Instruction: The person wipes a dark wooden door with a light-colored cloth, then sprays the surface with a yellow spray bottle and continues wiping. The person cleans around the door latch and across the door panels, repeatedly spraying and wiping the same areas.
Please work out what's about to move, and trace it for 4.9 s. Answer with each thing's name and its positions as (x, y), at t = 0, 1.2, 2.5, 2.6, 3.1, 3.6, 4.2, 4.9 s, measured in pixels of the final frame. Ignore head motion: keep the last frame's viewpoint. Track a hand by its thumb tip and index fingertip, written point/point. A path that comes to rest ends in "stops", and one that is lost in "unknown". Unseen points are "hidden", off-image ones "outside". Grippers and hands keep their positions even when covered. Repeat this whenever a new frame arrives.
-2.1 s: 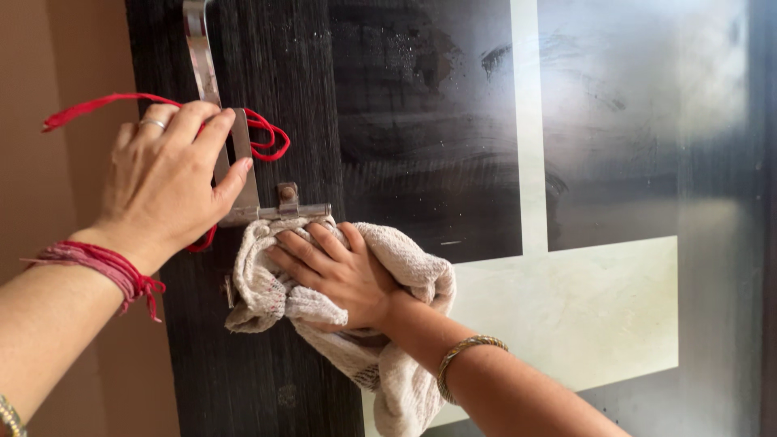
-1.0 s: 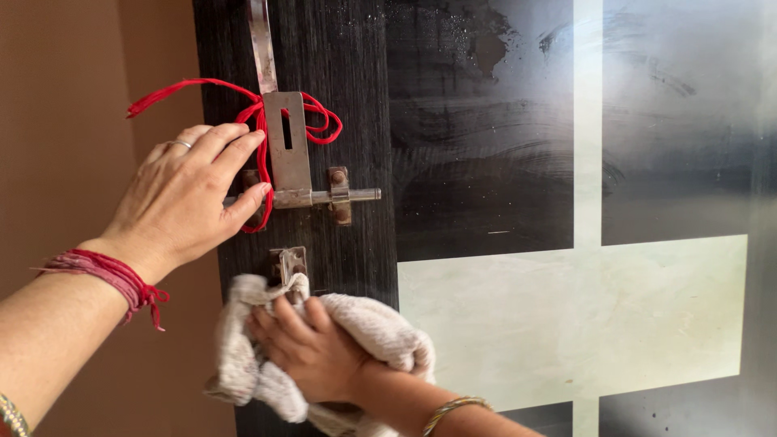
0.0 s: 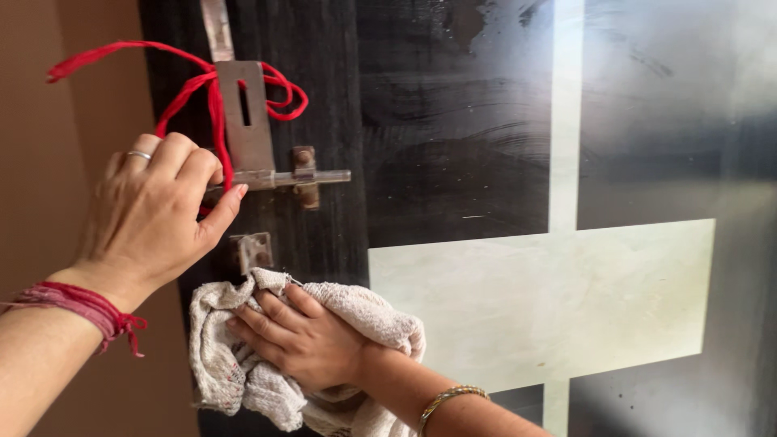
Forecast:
light beige cloth: (303, 352) (561, 316) (629, 319) (617, 318) (623, 348) (713, 358) outside (768, 385)
left hand: (237, 191)/(207, 182) (542, 237)/(532, 204) (561, 251)/(579, 212) (558, 252)/(578, 213) (566, 267)/(573, 222) (672, 303)/(688, 252) (756, 313)/(739, 253) outside/(764, 250)
right hand: (266, 352)/(233, 317) (530, 267)/(521, 239) (600, 308)/(640, 269) (575, 322)/(601, 272) (604, 337)/(579, 310) (654, 342)/(666, 279) outside (774, 322)/outside

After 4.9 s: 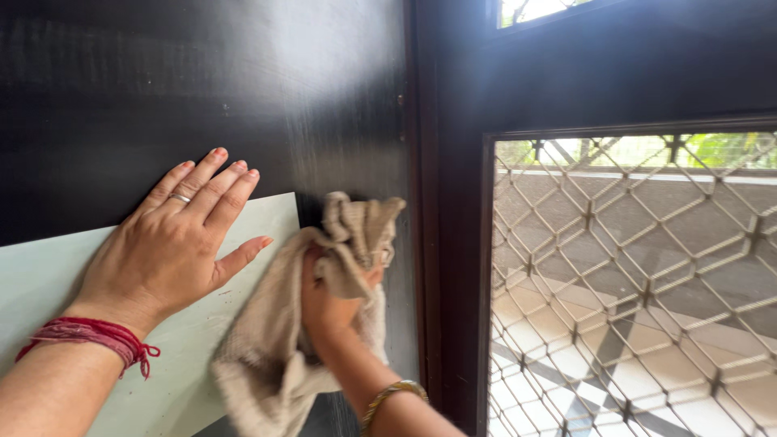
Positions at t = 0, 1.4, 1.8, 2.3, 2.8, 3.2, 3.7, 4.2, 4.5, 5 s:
light beige cloth: (303, 310) (67, 435) outside outside outside outside outside outside outside outside
left hand: (264, 242)/(245, 170) (7, 393)/(56, 363) (108, 426)/(126, 384) outside outside outside outside outside outside outside
right hand: (311, 248)/(322, 242) (1, 399)/(12, 377) (56, 385)/(90, 378) outside outside outside outside outside outside outside

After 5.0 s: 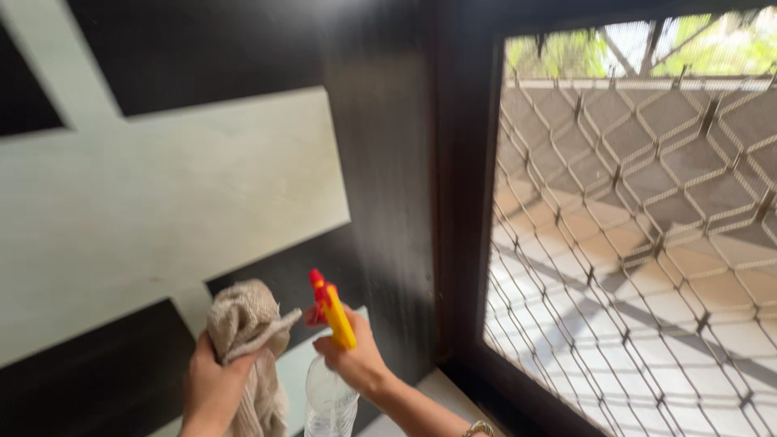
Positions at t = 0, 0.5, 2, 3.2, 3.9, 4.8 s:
light beige cloth: (251, 346) outside (229, 199) outside hidden outside
clear spray bottle with yellow and red nozzle: (336, 370) outside (385, 267) (197, 338) hidden outside
left hand: (258, 351)/(222, 327) outside (233, 215)/(177, 155) outside unknown
right hand: (319, 347)/(309, 320) (57, 180)/(89, 202) (366, 212)/(380, 231) (170, 272)/(215, 289) outside outside

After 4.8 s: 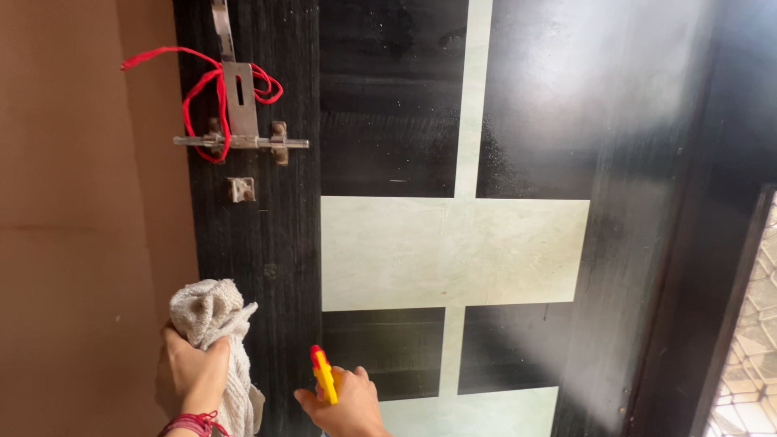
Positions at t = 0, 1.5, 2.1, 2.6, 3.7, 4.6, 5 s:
light beige cloth: (221, 340) (463, 351) (529, 394) (554, 420) (545, 407) (504, 298) (492, 218)
clear spray bottle with yellow and red nozzle: (328, 388) outside outside outside outside hidden hidden
left hand: (227, 333)/(182, 326) (467, 342)/(446, 314) (536, 384)/(510, 354) (561, 416)/(532, 387) (553, 407)/(526, 377) (487, 290)/(469, 293) (424, 241)/(419, 237)
right hand: (299, 397)/(325, 398) (485, 408)/(498, 402) outside/(557, 427) outside/(573, 431) (577, 409)/(590, 392) (502, 293)/(498, 252) (469, 194)/(460, 163)

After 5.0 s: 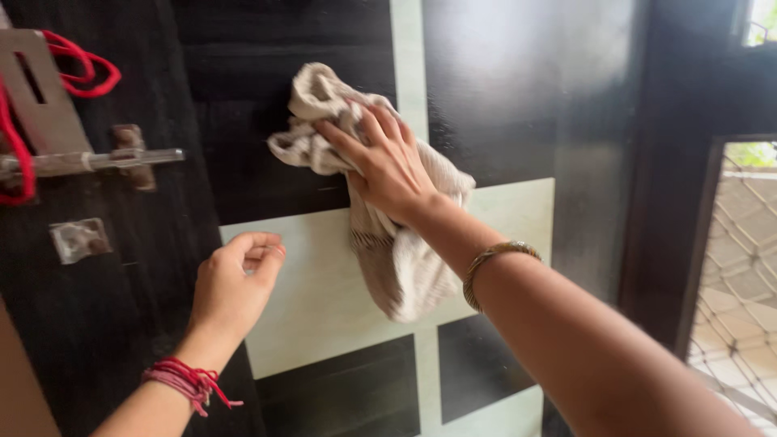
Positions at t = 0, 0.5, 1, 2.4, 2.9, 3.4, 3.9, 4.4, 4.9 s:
light beige cloth: (382, 200) (354, 250) (319, 236) (382, 167) (399, 168) (521, 179) (567, 234) (495, 223) (484, 253)
left hand: (279, 248)/(276, 241) (255, 248)/(255, 238) (205, 202)/(199, 192) (321, 150)/(313, 102) (379, 167)/(357, 110) (502, 160)/(493, 96) (516, 168)/(500, 96) (538, 155)/(520, 88) (517, 212)/(510, 143)
right hand: (347, 166)/(318, 116) (313, 242)/(297, 209) (266, 220)/(223, 179) (345, 129)/(369, 81) (368, 154)/(361, 104) (538, 126)/(566, 82) (572, 191)/(608, 163) (450, 216)/(474, 174) (454, 258)/(453, 225)

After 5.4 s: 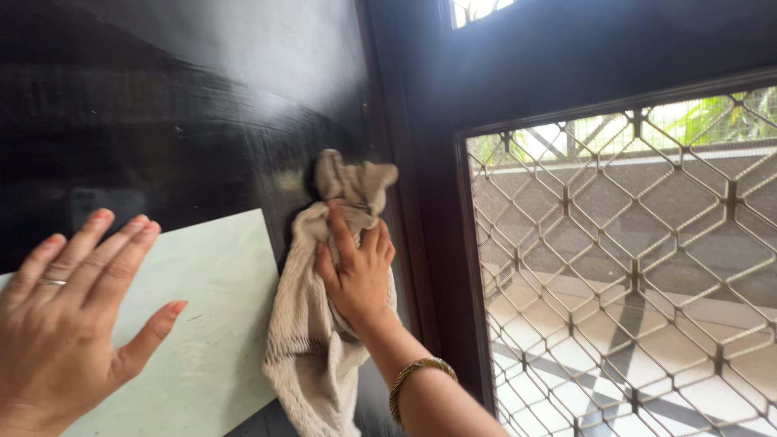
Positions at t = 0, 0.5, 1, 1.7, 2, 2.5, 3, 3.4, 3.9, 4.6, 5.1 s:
light beige cloth: (328, 291) (279, 332) outside (340, 349) (326, 361) outside (220, 326) (246, 314) (141, 317) outside outside
left hand: (177, 299)/(144, 229) (224, 278)/(195, 209) (216, 310)/(195, 243) (212, 330)/(186, 270) (229, 326)/(200, 263) (232, 334)/(212, 261) (131, 314)/(86, 245) (89, 331)/(39, 264) (51, 301)/(25, 236) outside outside
right hand: (319, 248)/(333, 205) (251, 305)/(276, 251) outside/(145, 402) (347, 313)/(361, 272) (301, 326)/(328, 276) outside/(77, 375) (207, 277)/(205, 221) (233, 264)/(257, 219) (88, 244)/(109, 185) outside outside

